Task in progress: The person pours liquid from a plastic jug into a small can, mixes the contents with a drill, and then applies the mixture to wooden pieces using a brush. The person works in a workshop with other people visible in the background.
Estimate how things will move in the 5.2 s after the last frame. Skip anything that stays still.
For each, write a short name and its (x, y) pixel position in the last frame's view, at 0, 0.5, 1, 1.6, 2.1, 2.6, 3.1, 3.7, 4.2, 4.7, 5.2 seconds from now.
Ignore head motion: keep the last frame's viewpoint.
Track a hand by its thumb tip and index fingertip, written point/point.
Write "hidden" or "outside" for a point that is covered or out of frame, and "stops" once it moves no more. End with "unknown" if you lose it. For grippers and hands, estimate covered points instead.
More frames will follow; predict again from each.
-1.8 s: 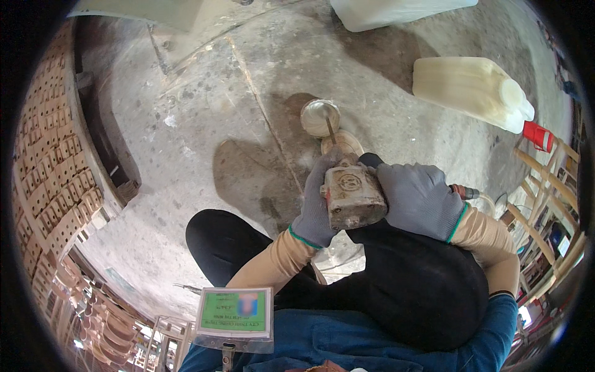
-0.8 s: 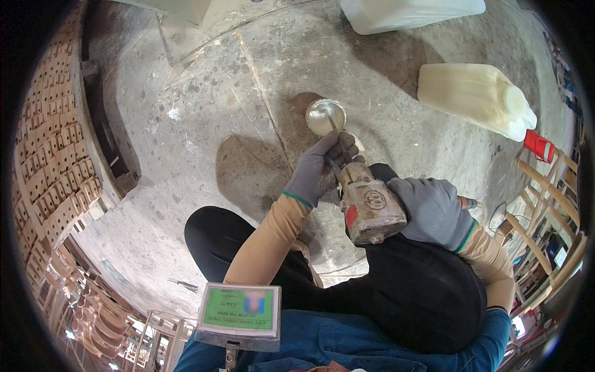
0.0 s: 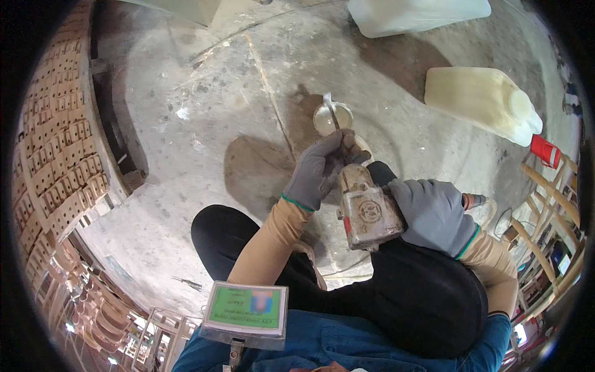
metal pneumatic drill: (372, 213) (384, 153) (403, 116) (403, 125) (410, 132) (410, 132) (410, 132) (410, 132) (410, 132) hidden hidden
metal mixing paddle bit: (333, 114) (239, 41) (219, 58) (219, 58) (219, 58) (219, 58) (219, 58) hidden hidden hidden hidden
small can of white mixture: (333, 120) (333, 120) (333, 120) (313, 131) (284, 263) hidden hidden hidden hidden hidden hidden
flat gray-green square sheet: hidden hidden (319, 157) (299, 168) (233, 204) hidden hidden hidden hidden hidden hidden
left hand: (336, 132)/(350, 131) (256, 54)/(265, 61) (306, 137)/(305, 131) (333, 146)/(339, 139) (275, 237)/(302, 190) unknown
right hand: (401, 210)/(404, 190) (404, 166)/(402, 140) (385, 138)/(389, 121) (364, 145)/(358, 131) unknown

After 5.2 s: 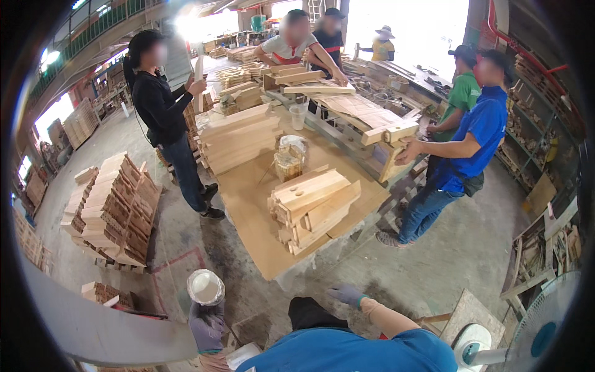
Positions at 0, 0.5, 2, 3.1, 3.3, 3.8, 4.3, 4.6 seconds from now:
small can of white mixture: (205, 287) (164, 236) (223, 141) (238, 132) (240, 133) (242, 132) (242, 131) (237, 130)
flat gray-green square sheet: (186, 303) hidden (213, 135) (229, 126) (231, 127) (233, 127) (233, 127) (228, 127)
left hand: (195, 299)/(201, 288) (167, 245)/(169, 242) (215, 145)/(222, 144) (229, 130)/(236, 131) stops
right hand: (329, 293)/(331, 291) (253, 258)/(256, 251) (259, 230)/(266, 220) (257, 221)/(265, 223) (257, 223)/(264, 227) (266, 225)/(274, 229) (262, 222)/(272, 224) (258, 208)/(263, 211)

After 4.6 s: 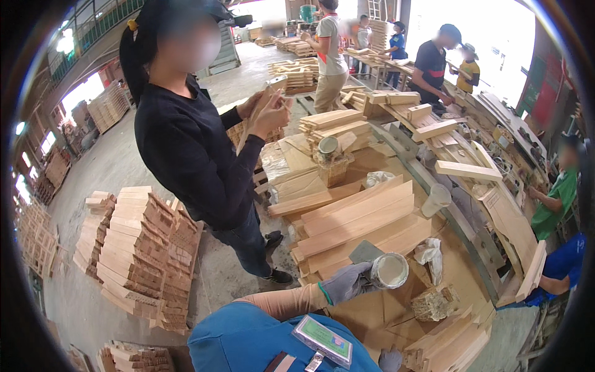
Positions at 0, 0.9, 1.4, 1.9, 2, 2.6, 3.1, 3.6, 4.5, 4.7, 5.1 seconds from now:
thin wooden brush: hidden (405, 323) (420, 329) (436, 330) (437, 335) (442, 340) stops
right hand: (382, 353)/(387, 354) (387, 326)/(405, 319) (413, 333)/(420, 325) (436, 337)/(440, 332) (437, 338)/(439, 336) (443, 340)/(443, 340) stops

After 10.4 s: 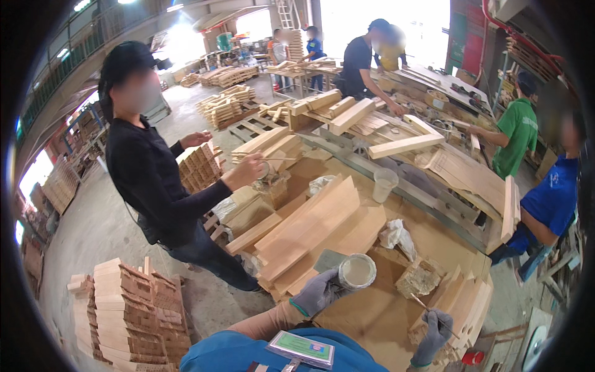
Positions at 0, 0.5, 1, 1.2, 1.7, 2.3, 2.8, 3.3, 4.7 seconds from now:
small can of white mixture: (356, 272) (381, 280) (391, 287) (390, 278) (393, 283) (382, 278) (387, 279) (398, 280) (405, 272)
flat gray-green square sheet: (330, 261) (363, 255) (380, 256) (374, 252) (378, 256) (390, 252) (395, 248) (400, 247) (394, 242)
thin wooden brush: (434, 315) (443, 307) (431, 302) (428, 306) (431, 294) hidden hidden hidden (440, 297)
left hand: (338, 270)/(352, 268) (365, 267)/(374, 264) (379, 267)/(385, 267) (376, 265)/(382, 262) (379, 268)/(383, 263) (383, 255)/(385, 257) (388, 256)/(391, 255) (395, 257)/(401, 254) (390, 253)/(396, 247)
right hand: (434, 315)/(436, 315) (434, 305)/(441, 303) (419, 294)/(422, 294) (419, 302)/(423, 302) (423, 288)/(426, 291) (375, 309)/(378, 308) (406, 294)/(409, 286) (418, 289)/(423, 283) (431, 289)/(437, 288)

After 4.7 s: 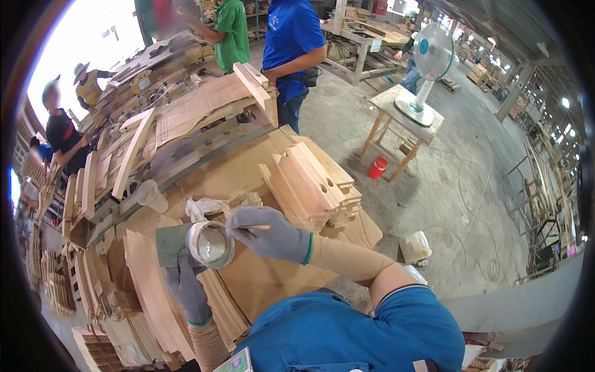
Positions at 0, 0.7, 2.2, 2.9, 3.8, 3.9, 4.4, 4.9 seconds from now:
small can of white mixture: (210, 245) (213, 265) (196, 249) (206, 264) (204, 257) (210, 255) (208, 256) (221, 243)
flat gray-green square sheet: (173, 245) (178, 247) (168, 264) (168, 263) (173, 268) (174, 263) (170, 254) (188, 232)
thin wooden brush: (246, 228) (254, 312) (255, 247) (252, 259) (254, 244) (259, 244) (252, 258) (265, 252)
left hand: (181, 254)/(180, 244) (183, 259)/(187, 249) (180, 273)/(173, 262) (181, 274)/(179, 264) (185, 276)/(180, 266) (186, 272)/(182, 260) (182, 266)/(178, 254) (196, 241)/(195, 231)
right hand: (232, 234)/(233, 228) (241, 305)/(229, 305) (247, 243)/(251, 245) (246, 262)/(240, 263) (249, 245)/(254, 243) (243, 246)/(250, 244) (243, 258)/(248, 260) (273, 257)/(262, 253)

